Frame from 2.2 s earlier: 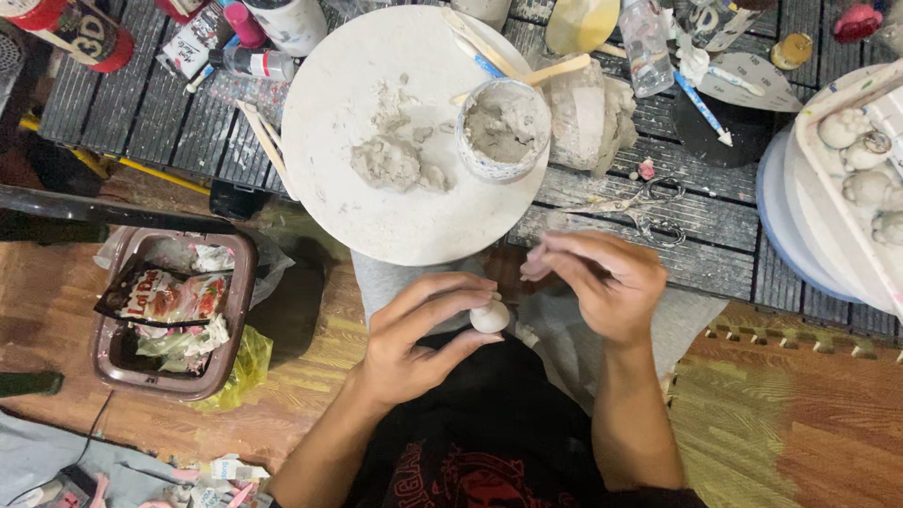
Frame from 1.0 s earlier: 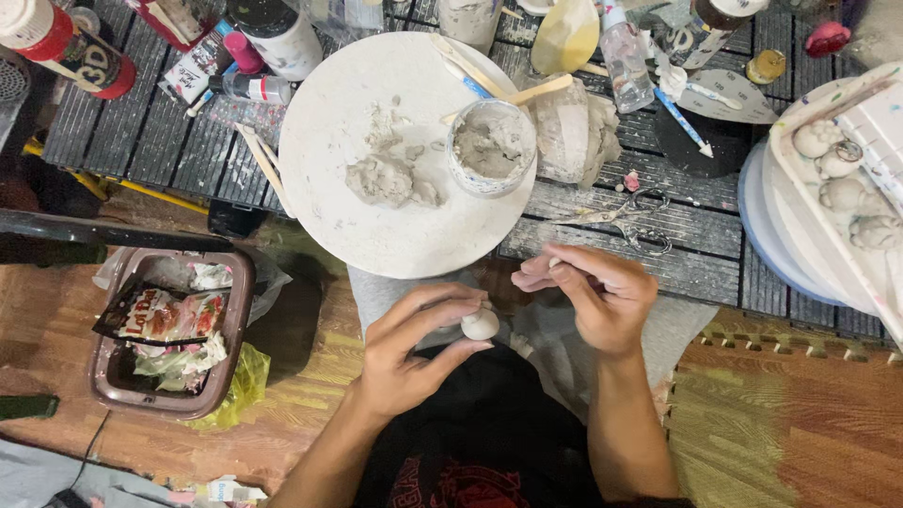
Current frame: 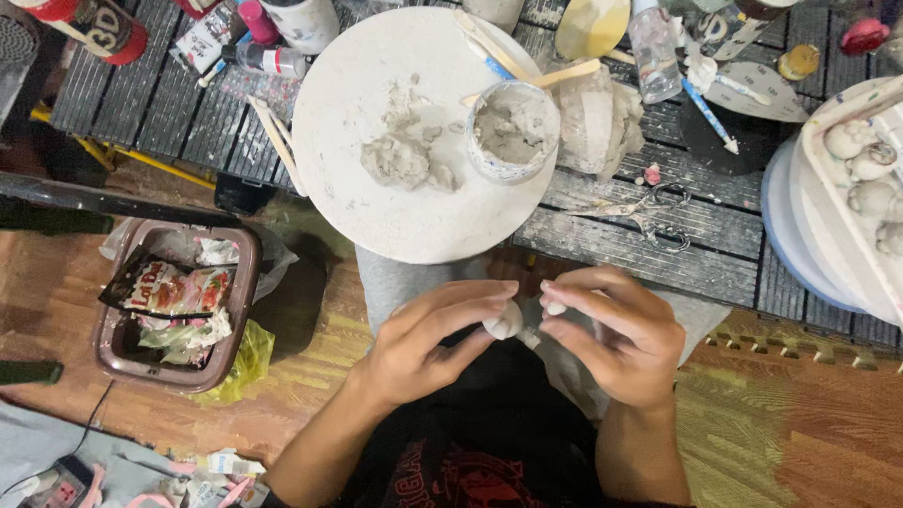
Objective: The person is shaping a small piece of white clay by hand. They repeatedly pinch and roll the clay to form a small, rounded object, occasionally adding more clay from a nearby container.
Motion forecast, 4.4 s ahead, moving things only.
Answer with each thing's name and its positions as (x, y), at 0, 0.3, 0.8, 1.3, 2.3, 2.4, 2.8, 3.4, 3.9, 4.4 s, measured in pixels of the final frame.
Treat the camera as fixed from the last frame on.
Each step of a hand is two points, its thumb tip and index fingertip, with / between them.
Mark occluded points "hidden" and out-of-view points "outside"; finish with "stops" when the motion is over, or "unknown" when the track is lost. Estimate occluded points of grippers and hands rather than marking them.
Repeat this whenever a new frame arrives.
small rounded white clay figurine: (502, 320) (509, 339) (511, 348) (512, 354) (522, 383) (525, 379) (521, 362) (528, 375) stops
tiny white clay pellet: (556, 306) (545, 346) (532, 367) (529, 368) (531, 355) (531, 354) (532, 348) hidden hidden hidden
left hand: (499, 332)/(497, 297) (499, 350)/(489, 331) (503, 371)/(509, 360) (507, 369)/(506, 362) (528, 402)/(534, 376) (534, 404)/(536, 350) (529, 402)/(528, 336) (526, 409)/(531, 352) stops
right hand: (545, 329)/(554, 288) (539, 357)/(560, 328) (516, 386)/(544, 341) (519, 401)/(542, 355) (542, 433)/(542, 375) (563, 453)/(549, 355) (561, 425)/(556, 336) (553, 377)/(550, 346) (556, 372)/(555, 352) (548, 368)/(550, 351)

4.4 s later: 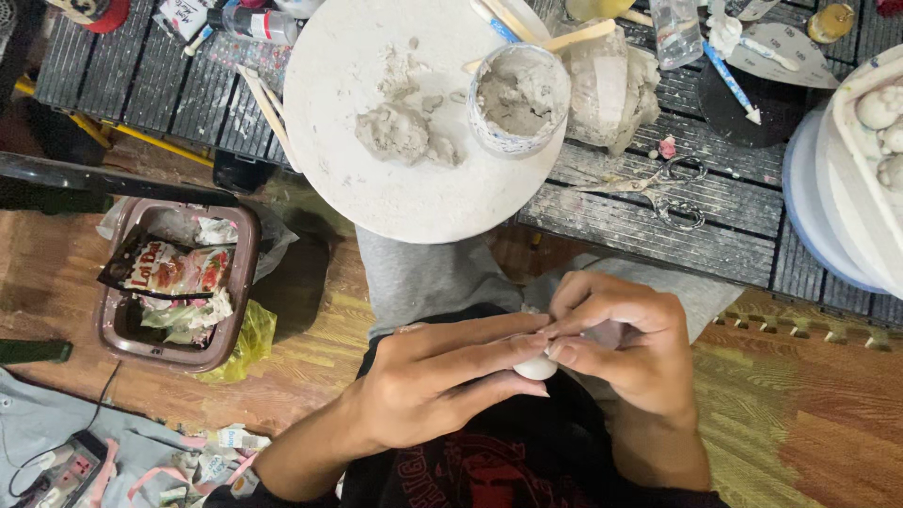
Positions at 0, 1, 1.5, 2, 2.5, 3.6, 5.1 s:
small rounded white clay figurine: (535, 363) (525, 355) (526, 325) (531, 308) (539, 318) (537, 344) (530, 317)
left hand: (532, 393)/(539, 338) (524, 381)/(526, 331) (537, 363)/(516, 308) (545, 338)/(527, 258) (552, 348)/(548, 285) (539, 371)/(540, 320) (518, 326)/(527, 303)
right hand: (553, 351)/(555, 333) (562, 421)/(555, 342) (571, 368)/(555, 297) (573, 319)/(546, 279) (577, 320)/(537, 296) (562, 363)/(568, 319) (538, 336)/(567, 289)

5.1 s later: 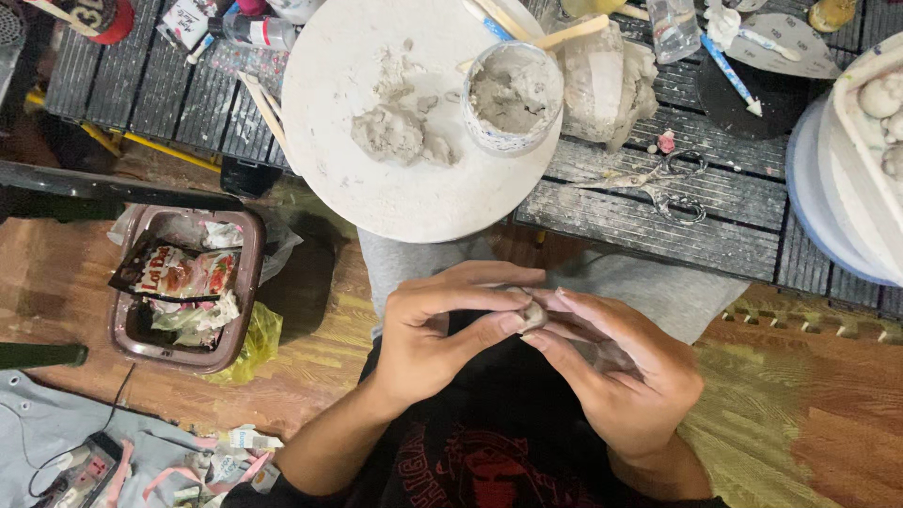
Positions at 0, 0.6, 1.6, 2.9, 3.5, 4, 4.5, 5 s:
small rounded white clay figurine: (528, 313) (520, 323) (466, 300) (470, 301) (480, 309) (470, 308) (468, 307) (468, 300)
left hand: (516, 323)/(524, 300) (523, 348)/(521, 295) (473, 326)/(450, 266) (478, 325)/(458, 275) (485, 332)/(470, 292) (476, 330)/(464, 291) (475, 330)/(463, 291) (473, 322)/(461, 284)
right hand: (537, 333)/(565, 286) (526, 350)/(546, 304) (452, 183)/(466, 145) (481, 171)/(493, 164) (474, 177)/(479, 158) (462, 187)/(475, 154) (450, 186)/(455, 153) (488, 201)/(494, 181)

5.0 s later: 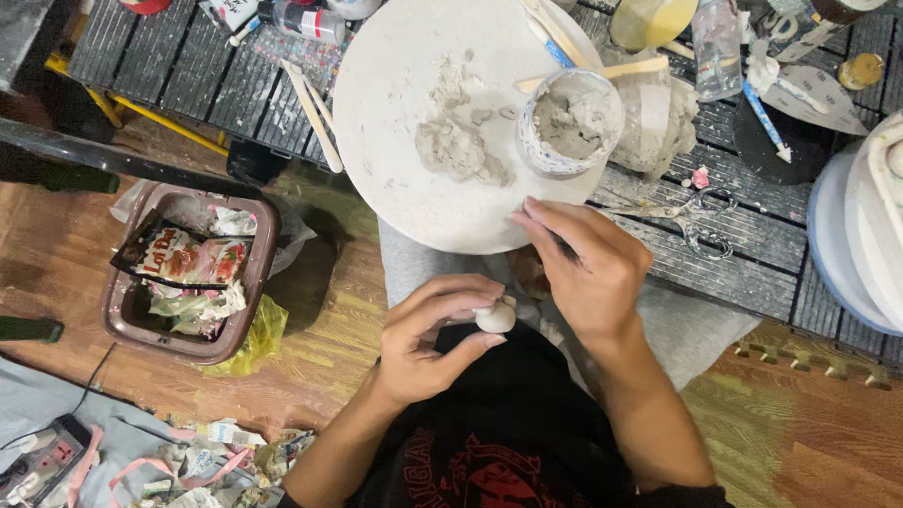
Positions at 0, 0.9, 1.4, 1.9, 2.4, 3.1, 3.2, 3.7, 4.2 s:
small rounded white clay figurine: (495, 315) (495, 309) (510, 316) (482, 311) (480, 311) (497, 311) (501, 313) (505, 314) (520, 315)
tiny white clay pellet: hidden hidden hidden hidden (493, 180) (547, 272) (553, 283) (593, 284) (602, 288)
left hand: (497, 338)/(491, 298) (500, 334)/(491, 295) (513, 341)/(507, 302) (486, 333)/(477, 296) (485, 334)/(476, 297) (499, 332)/(491, 294) (502, 334)/(496, 296) (508, 337)/(502, 299) (520, 337)/(518, 298)
right hand: (525, 218)/(535, 199) (571, 222)/(553, 198) (547, 262)/(557, 248) (487, 189)/(501, 146) (494, 191)/(505, 168) (538, 279)/(580, 221) (546, 287)/(577, 241) (590, 302)/(595, 272) (604, 289)/(609, 280)

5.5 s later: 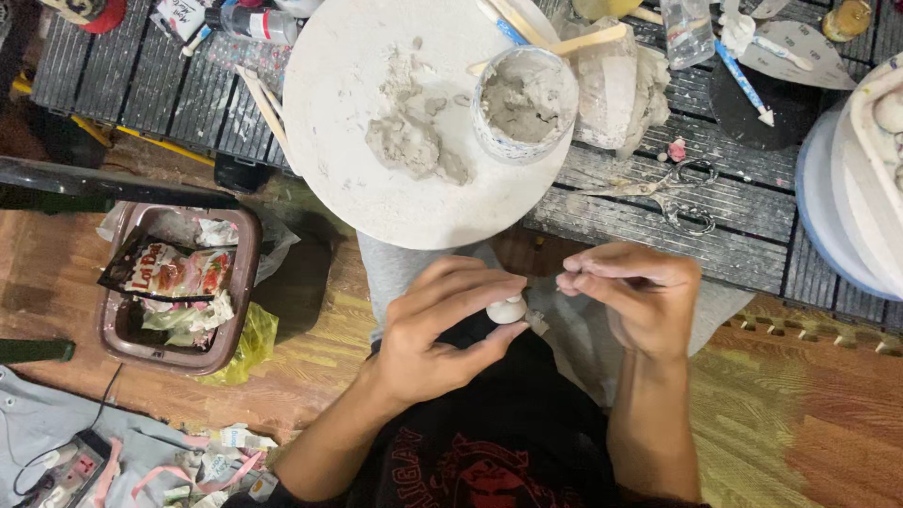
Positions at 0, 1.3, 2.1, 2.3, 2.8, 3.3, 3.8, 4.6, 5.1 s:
small rounded white clay figurine: (506, 309) (525, 344) (523, 360) (526, 360) (527, 363) (529, 370) (524, 365) (515, 387) (534, 375)
tiny white clay pellet: hidden (560, 350) (541, 356) (544, 357) (546, 358) (543, 359) (534, 351) hidden hidden
left hand: (517, 328)/(515, 285) (526, 372)/(521, 331) (530, 387)/(530, 345) (529, 389)/(528, 340) (529, 395)/(528, 343) (530, 401)/(531, 355) (527, 398)/(523, 344) (514, 428)/(513, 366) (484, 385)/(519, 350)
right hand: (585, 281)/(591, 267) (552, 380)/(572, 330) (547, 370)/(550, 339) (549, 364)/(550, 333) (558, 367)/(561, 339) (554, 366)/(553, 337) (574, 366)/(562, 337) (537, 440)/(551, 348) (529, 396)/(544, 342)

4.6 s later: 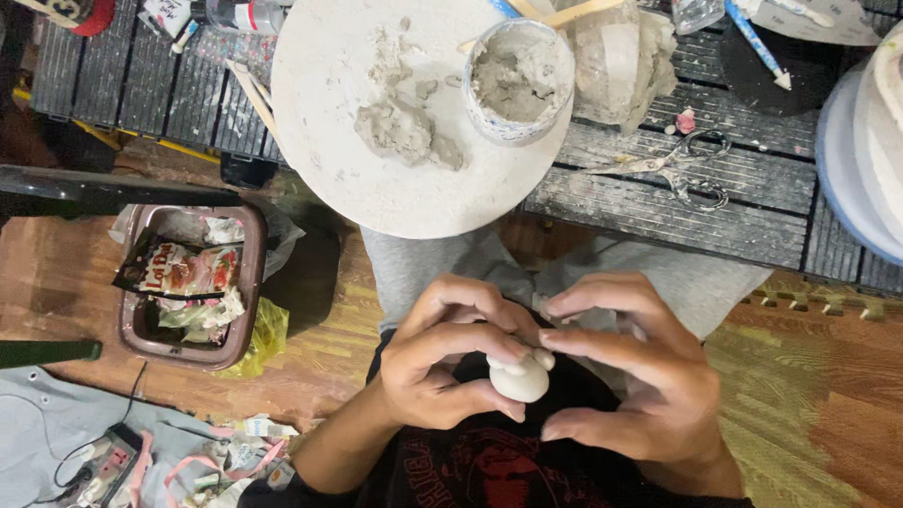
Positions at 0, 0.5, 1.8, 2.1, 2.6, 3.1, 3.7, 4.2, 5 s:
small rounded white clay figurine: (519, 375) (538, 362) (556, 363) (561, 383) (559, 376) (564, 371) (599, 337) (591, 339) (587, 338)
left hand: (520, 416)/(517, 354) (488, 374)/(522, 337) (524, 349)/(538, 334) (539, 408)/(560, 352) (536, 405)/(538, 359) (540, 399)/(548, 344) (573, 364)/(569, 320) (568, 357)/(563, 328) (572, 361)/(559, 312)
right hand: (543, 428)/(554, 335) (535, 383)/(547, 329) (551, 395)/(568, 325) (562, 383)/(579, 361) (575, 412)/(601, 371) (547, 391)/(585, 337) (572, 361)/(627, 319) (556, 353)/(623, 319) (558, 357)/(614, 308)

